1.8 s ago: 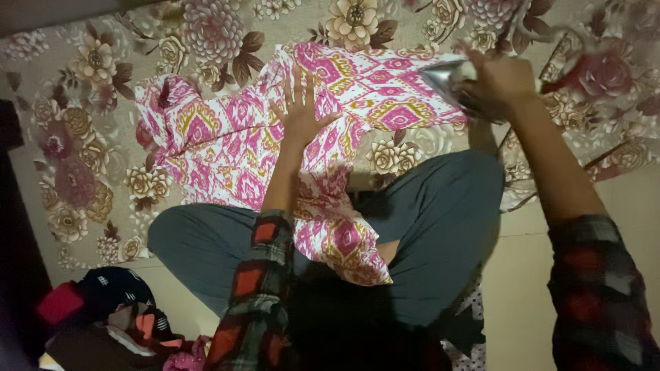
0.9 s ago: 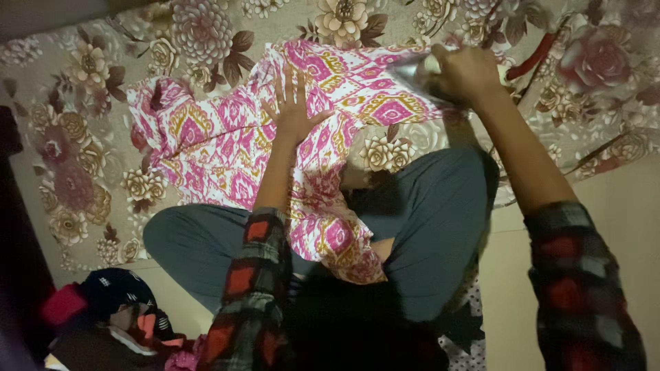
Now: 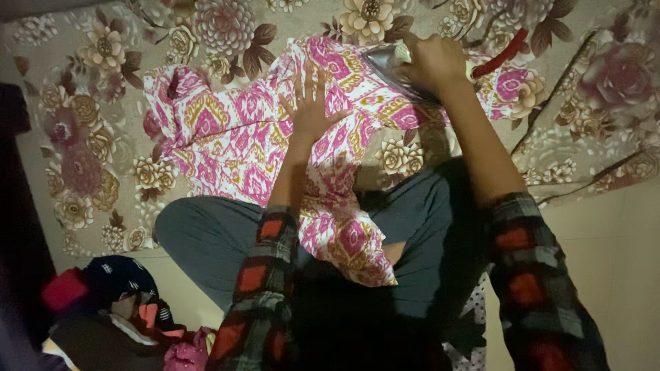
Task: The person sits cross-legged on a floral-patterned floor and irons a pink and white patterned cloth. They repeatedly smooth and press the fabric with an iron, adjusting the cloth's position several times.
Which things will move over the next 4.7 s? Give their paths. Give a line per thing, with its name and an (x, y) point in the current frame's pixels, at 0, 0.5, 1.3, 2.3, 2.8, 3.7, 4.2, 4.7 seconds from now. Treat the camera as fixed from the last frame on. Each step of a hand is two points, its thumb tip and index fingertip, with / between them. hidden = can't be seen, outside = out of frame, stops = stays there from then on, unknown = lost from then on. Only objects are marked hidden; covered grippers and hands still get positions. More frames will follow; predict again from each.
steel clothes iron: (408, 70) (388, 92) (399, 96) (444, 74) (506, 88) (546, 100) (436, 101) (404, 86)
right hand: (395, 70)/(410, 41) (373, 96)/(387, 72) (386, 98)/(399, 71) (431, 68)/(457, 47) (495, 77)/(535, 60) (533, 89)/(565, 78) (426, 113)/(433, 90) (393, 94)/(405, 65)

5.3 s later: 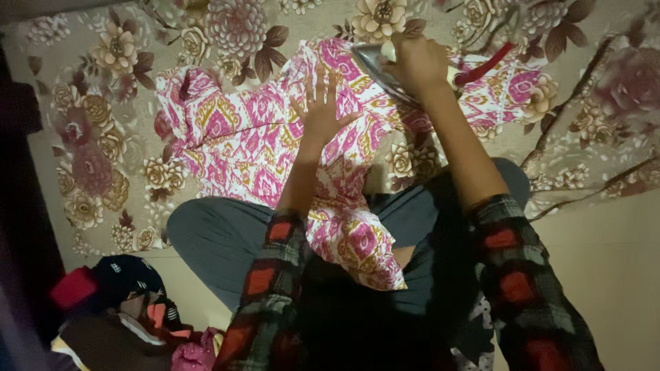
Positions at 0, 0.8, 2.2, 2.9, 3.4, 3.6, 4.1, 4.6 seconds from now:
steel clothes iron: (394, 72) (395, 65) (451, 59) (537, 88) (499, 118) (458, 100) (474, 9) (559, 7)
right hand: (380, 67)/(397, 47) (375, 58)/(396, 38) (431, 42)/(458, 32) (517, 85)/(542, 64) (471, 123)/(478, 105) (431, 112)/(435, 90) (442, 18)/outside (530, 11)/outside

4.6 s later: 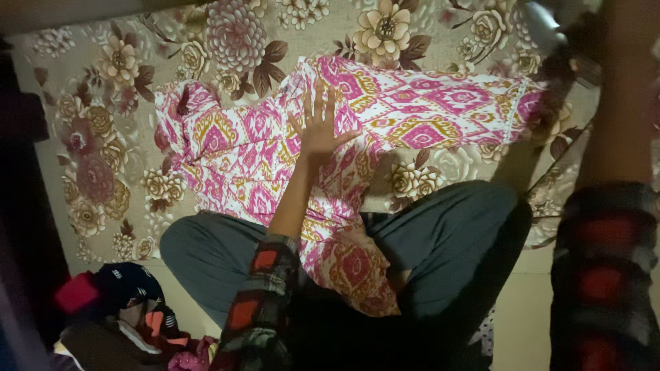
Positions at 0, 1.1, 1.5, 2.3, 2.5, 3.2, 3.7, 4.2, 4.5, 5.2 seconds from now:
steel clothes iron: (567, 36) (626, 97) stops
pink and white patterned garment: (310, 154) (288, 164) (272, 212) (292, 279) (295, 262) (306, 227) (305, 199) (304, 152) (283, 155) (310, 155)
left hand: (360, 135)/(330, 88) (295, 187)/(297, 182) (328, 250)/(317, 207) (262, 267)/(264, 244) (270, 252)/(268, 233) (356, 201)/(349, 163) (266, 142)/(260, 121) (237, 75)/(239, 62) (219, 35)/(221, 20) (320, 187)/(346, 176)
right hand: (541, 28)/outside (455, 147)/(465, 127) (407, 220)/(401, 207) (606, 317)/(601, 298) (579, 281)/(579, 263) (620, 266)/(623, 243) (591, 175)/(605, 144) (551, 94)/(561, 73) (531, 79)/(539, 65) (532, 136)/(537, 131)

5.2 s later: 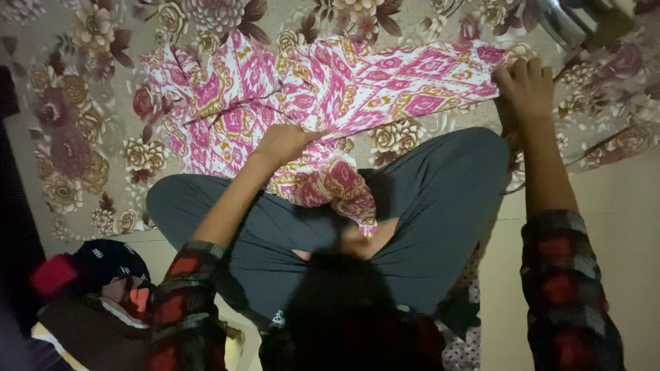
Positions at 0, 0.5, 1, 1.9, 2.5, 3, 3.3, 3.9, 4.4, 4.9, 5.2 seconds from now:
steel clothes iron: (572, 18) (572, 18) (572, 18) (572, 18) (572, 18) (572, 18) (572, 18) (572, 18) (572, 18) outside (528, 7)
left hand: (305, 143)/(330, 131) (362, 104)/(363, 73) (352, 137)/(356, 74) (349, 144)/(358, 73) (348, 143)/(358, 73) (349, 143)/(359, 74) (364, 125)/(361, 66) (349, 139)/(364, 72) stops
right hand: (503, 88)/(507, 82) (495, 51)/(508, 58) (481, 60)/(499, 42) (485, 52)/(498, 20) (487, 53)/(486, 55) (498, 67)/(505, 29) (496, 69)/(505, 39) (500, 71)/(517, 40) (540, 36)/(552, 26) outside (536, 13)/(553, 17)

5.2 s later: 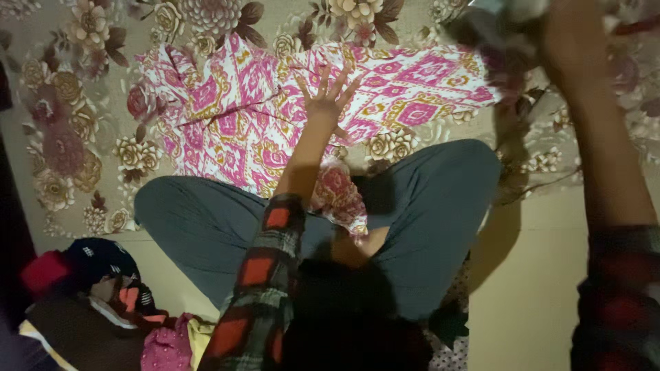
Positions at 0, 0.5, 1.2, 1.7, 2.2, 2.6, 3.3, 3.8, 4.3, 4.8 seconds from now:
steel clothes iron: (521, 26) (427, 89) (405, 110) (402, 79) (449, 84) (468, 99) (430, 111) (399, 78) (395, 94) (395, 94)
left hand: (343, 144)/(359, 78) (345, 144)/(345, 87) (349, 143)/(342, 94) stops
right hand: (534, 27)/(550, 32) (419, 73)/(435, 57) (402, 104)/(408, 82) (403, 71)/(411, 51) (444, 81)/(454, 60) (470, 95)/(480, 70) (424, 107)/(433, 89) (402, 68)/(410, 47) (396, 90)/(406, 67) (398, 93)/(407, 69)

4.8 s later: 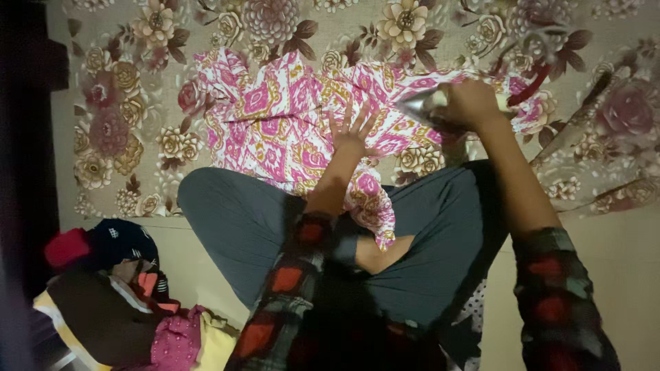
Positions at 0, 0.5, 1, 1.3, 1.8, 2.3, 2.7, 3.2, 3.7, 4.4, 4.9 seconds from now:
steel clothes iron: (443, 108) (456, 89) (444, 122) (454, 87) (457, 96) (457, 106) (477, 97) (522, 112) (532, 118) (465, 115) (445, 129)
right hand: (432, 113)/(442, 93) (444, 85)/(459, 67) (433, 127)/(440, 104) (441, 82)/(460, 67) (446, 95)/(466, 82) (452, 96)/(476, 88) (475, 80)/(500, 70) (512, 105)/(538, 84) (523, 107)/(557, 98) (456, 122)/(452, 103) (441, 133)/(435, 119)

